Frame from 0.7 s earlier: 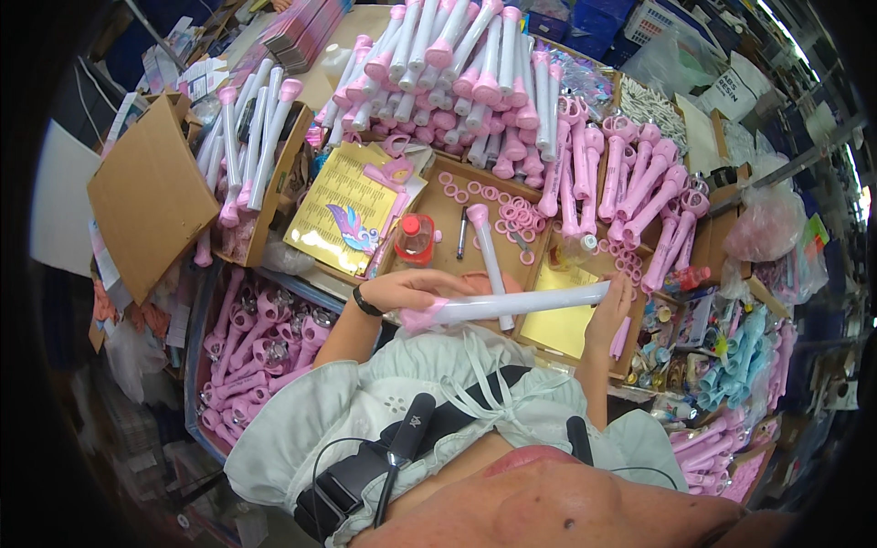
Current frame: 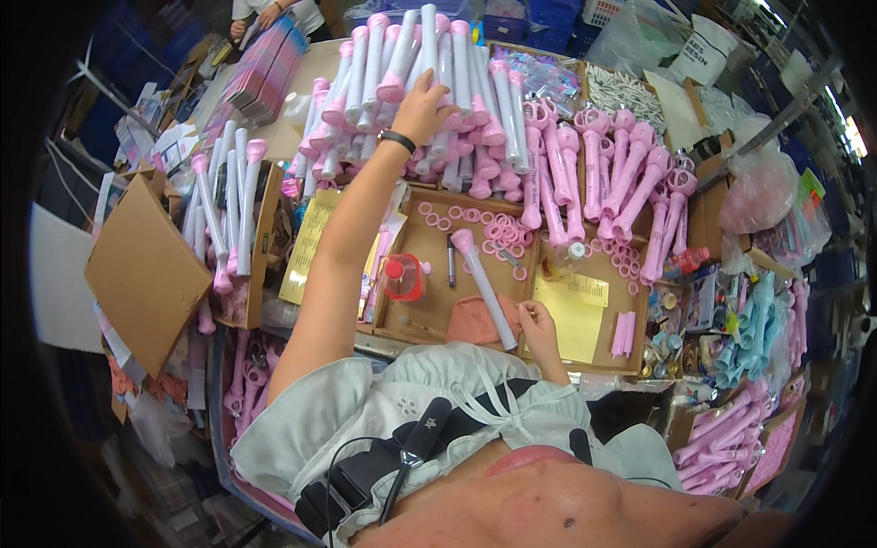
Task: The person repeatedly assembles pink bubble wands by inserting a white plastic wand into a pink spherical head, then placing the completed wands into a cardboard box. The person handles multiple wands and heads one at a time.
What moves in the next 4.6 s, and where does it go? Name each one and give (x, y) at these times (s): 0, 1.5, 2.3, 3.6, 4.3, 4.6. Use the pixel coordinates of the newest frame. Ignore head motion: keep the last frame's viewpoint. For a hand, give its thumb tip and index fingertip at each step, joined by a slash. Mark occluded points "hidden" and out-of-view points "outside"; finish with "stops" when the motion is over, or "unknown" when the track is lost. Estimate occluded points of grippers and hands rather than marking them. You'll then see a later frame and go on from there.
white wand with pink head: (484, 286) (477, 266) (447, 318) (459, 331) (462, 325) (466, 332)
left hand: (454, 109)/(447, 89) (420, 324)/(421, 313) (409, 333)/(408, 298) (453, 364)/(390, 294) (369, 307)/(374, 297) (354, 297)/(375, 299)
right hand: (521, 307)/(518, 305) (498, 315)/(505, 293) (530, 310)/(562, 281) (507, 308)/(501, 332) (599, 294)/(570, 312) (592, 319)/(572, 309)

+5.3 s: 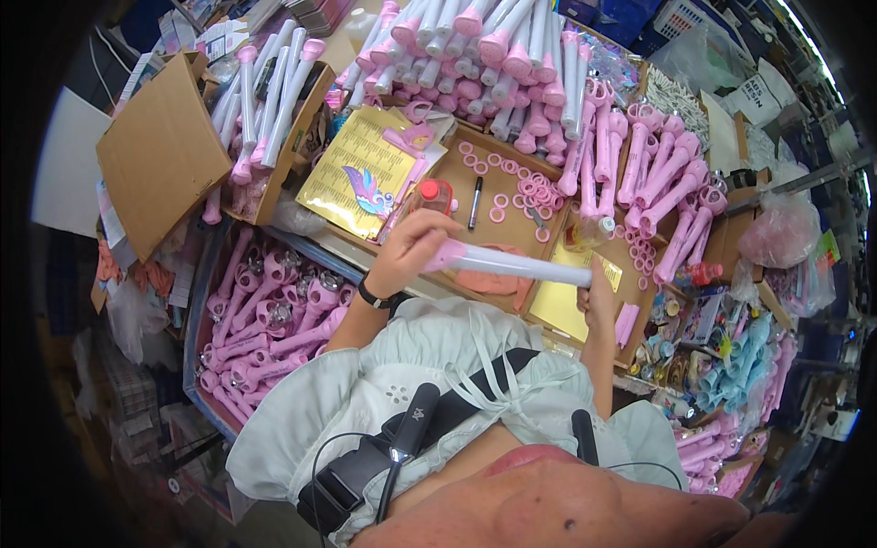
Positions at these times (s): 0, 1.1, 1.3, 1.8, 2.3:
white wand with pink head: (504, 264) (524, 56) outside outside outside
left hand: (438, 235)/(453, 231) (488, 94)/(499, 82) (498, 16)/(503, 8) (508, 5)/outside (523, 263)/(541, 229)
right hand: (599, 257)/(580, 277) (602, 251)/(590, 246) (583, 253)/(571, 249) (571, 256)/(560, 253) (547, 245)/(522, 226)

